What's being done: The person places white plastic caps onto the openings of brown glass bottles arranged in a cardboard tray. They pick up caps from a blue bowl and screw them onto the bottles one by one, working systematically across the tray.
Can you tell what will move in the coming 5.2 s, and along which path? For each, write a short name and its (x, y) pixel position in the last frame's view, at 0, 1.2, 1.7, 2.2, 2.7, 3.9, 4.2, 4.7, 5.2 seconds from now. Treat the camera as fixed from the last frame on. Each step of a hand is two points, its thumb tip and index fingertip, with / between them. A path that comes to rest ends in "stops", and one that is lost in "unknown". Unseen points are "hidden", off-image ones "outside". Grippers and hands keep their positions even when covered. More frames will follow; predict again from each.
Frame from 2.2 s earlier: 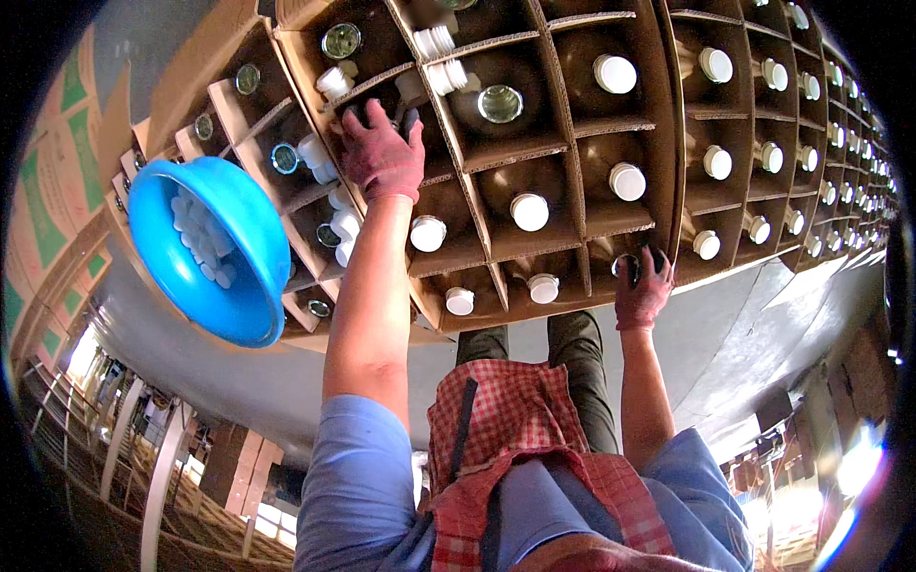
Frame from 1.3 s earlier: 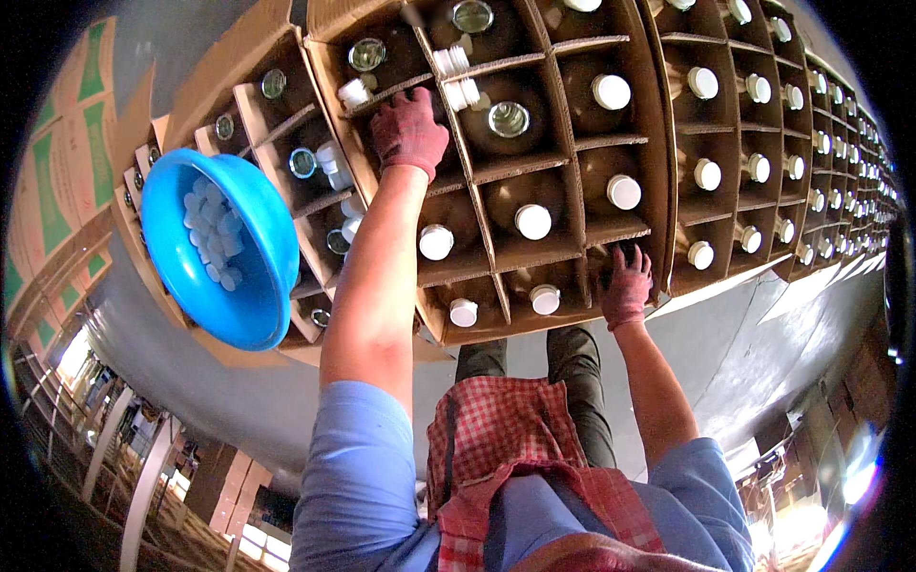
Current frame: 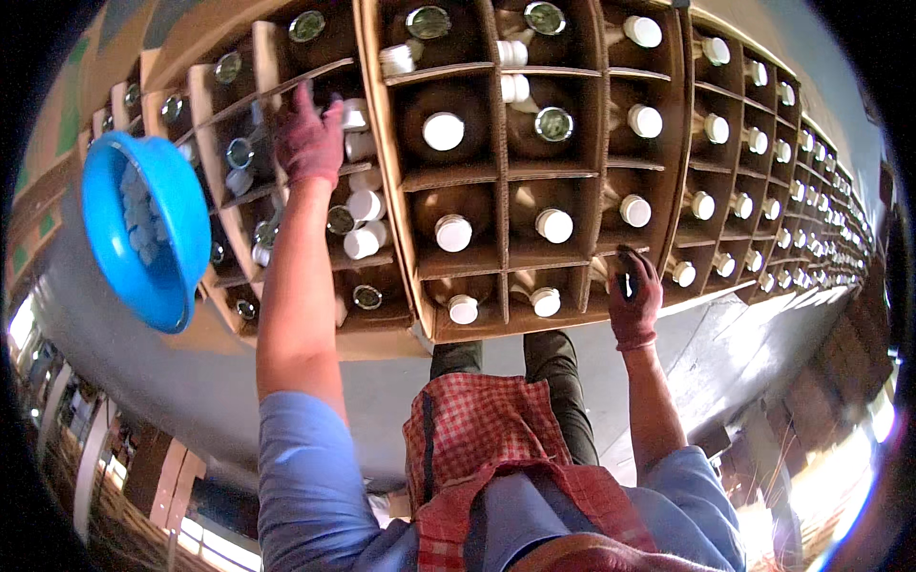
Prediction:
white plastic cap: (398, 60) (398, 60) (409, 59) (438, 27) (440, 14) stops
white plastic cap: (512, 54) (512, 54) (512, 54) (512, 54) (506, 56) (521, 28) outside (498, 4) hidden
left hand: (341, 102)/(312, 89) (351, 87)/(319, 75) (412, 67)/(390, 36) outside/(412, 0) outside outside outside outside outside
right hand: (614, 272)/(626, 248) (523, 127)/(533, 103) (526, 117)/(534, 96) (517, 123)/(530, 98) (506, 72)/(524, 53) (538, 40)/(543, 19) (545, 1)/outside (501, 12)/outside (520, 25)/outside

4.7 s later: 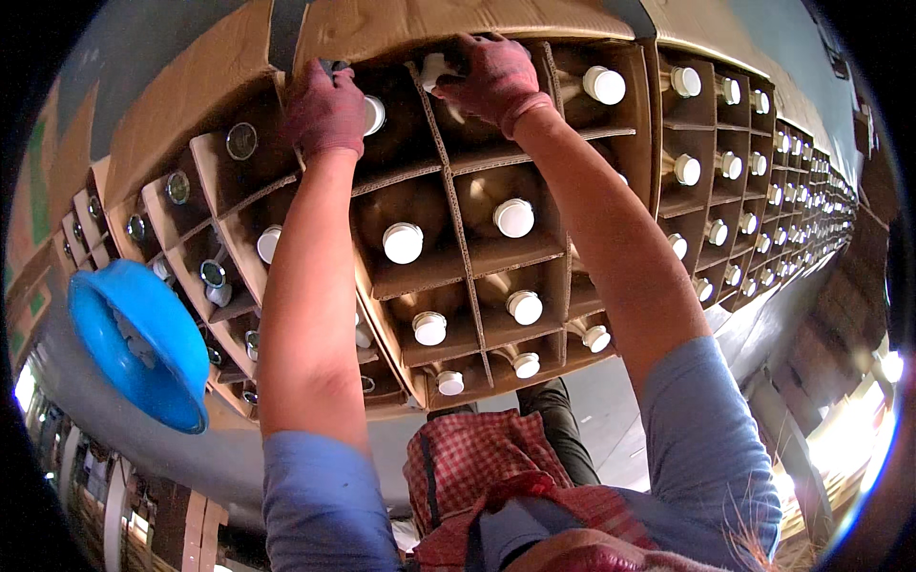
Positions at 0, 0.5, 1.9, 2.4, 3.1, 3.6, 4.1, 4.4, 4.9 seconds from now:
white plastic cap: hidden hidden (359, 327) (371, 323) (363, 361) (358, 387) stops
white plastic cap: hidden hidden (253, 362) (253, 362) (253, 362) (254, 377) (256, 392) (256, 392) hidden
white plastic cap: hidden hidden (339, 337) (339, 337) (339, 337) (344, 349) (342, 348) (249, 350) hidden
left hand: (343, 69)/(325, 67) (354, 61)/(336, 58) (365, 382)/(320, 377) (360, 336)/(325, 305) (337, 379)/(322, 352) (280, 345)/(265, 328) (278, 385)/(252, 369) (278, 383)/(248, 373) (292, 374)/(251, 357)
right hand: (438, 84)/(453, 46) (461, 96)/(484, 49) (381, 312)/(364, 283) (370, 294)/(361, 277) (378, 359)/(375, 340) (366, 343)/(374, 322) (359, 330)/(373, 296) (282, 343)/(267, 321) (263, 324)/(266, 296)

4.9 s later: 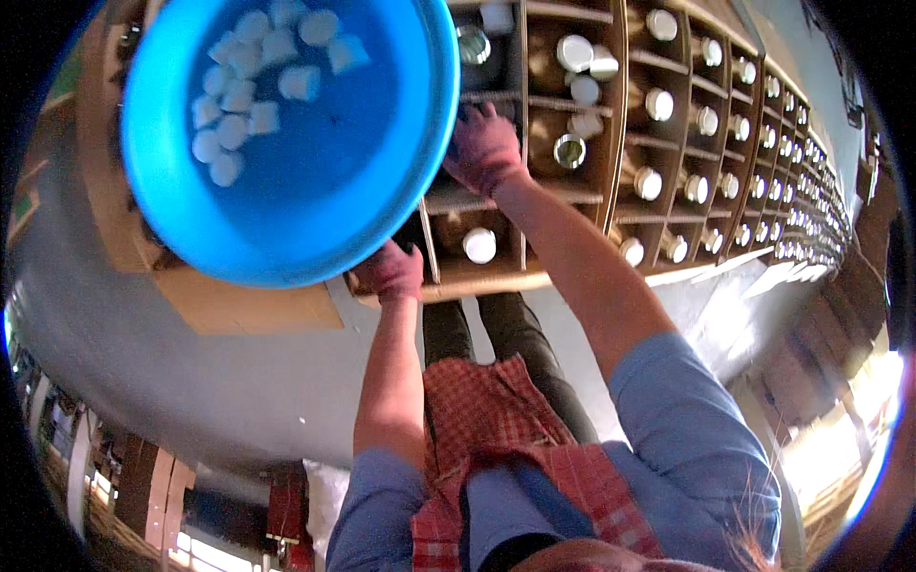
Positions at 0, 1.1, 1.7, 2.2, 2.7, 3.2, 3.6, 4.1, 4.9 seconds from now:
blue plastic bowl: (291, 122) (112, 153) (112, 140) stops
white plastic cap: hidden (499, 125) (428, 145) (363, 169) stops
white plastic cap: hidden (322, 99) (322, 99) (336, 27) outside outside stops
white plastic cap: hidden (422, 75) (422, 75) (422, 75) (425, 90) (431, 78) hidden hidden outside
left hand: (414, 247)/(367, 215) (144, 213)/(157, 195) (308, 134)/(299, 109) (344, 101)/(335, 91) outside outside outside (385, 28)/outside (503, 61)/(487, 35)
right hand: (438, 154)/(449, 126) (504, 139)/(501, 116) (356, 171)/(353, 149) (396, 119)/(413, 101) (422, 114)/(429, 91) (436, 90)/(444, 82) outside outside (591, 14)/(592, 8)

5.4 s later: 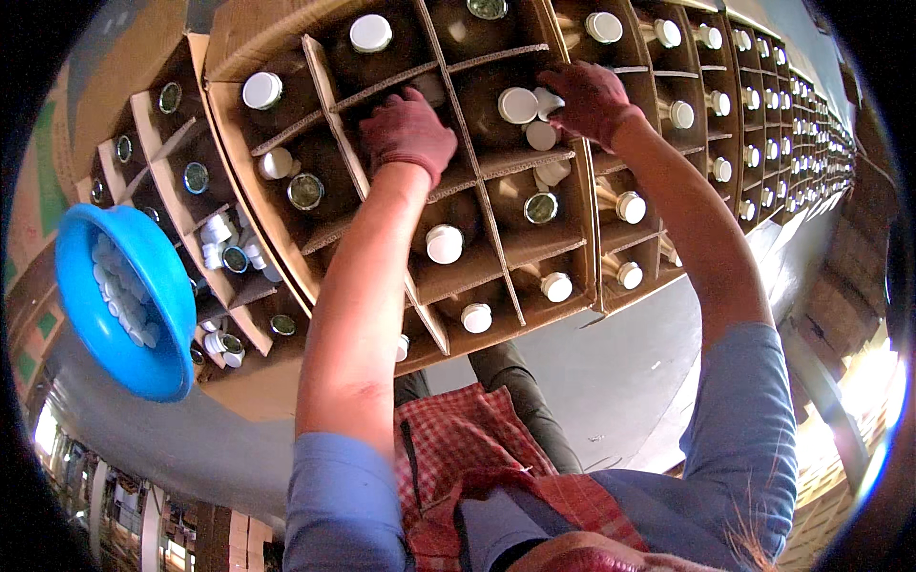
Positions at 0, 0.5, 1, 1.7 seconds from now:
white plastic cap: (548, 103) (514, 57) (474, 11) hidden
white plastic cap: (541, 134) (541, 134) (541, 134) (550, 176)
right hand: (552, 110)/(542, 75) (451, 1)/outside (517, 58)/(514, 29) (535, 194)/(557, 143)

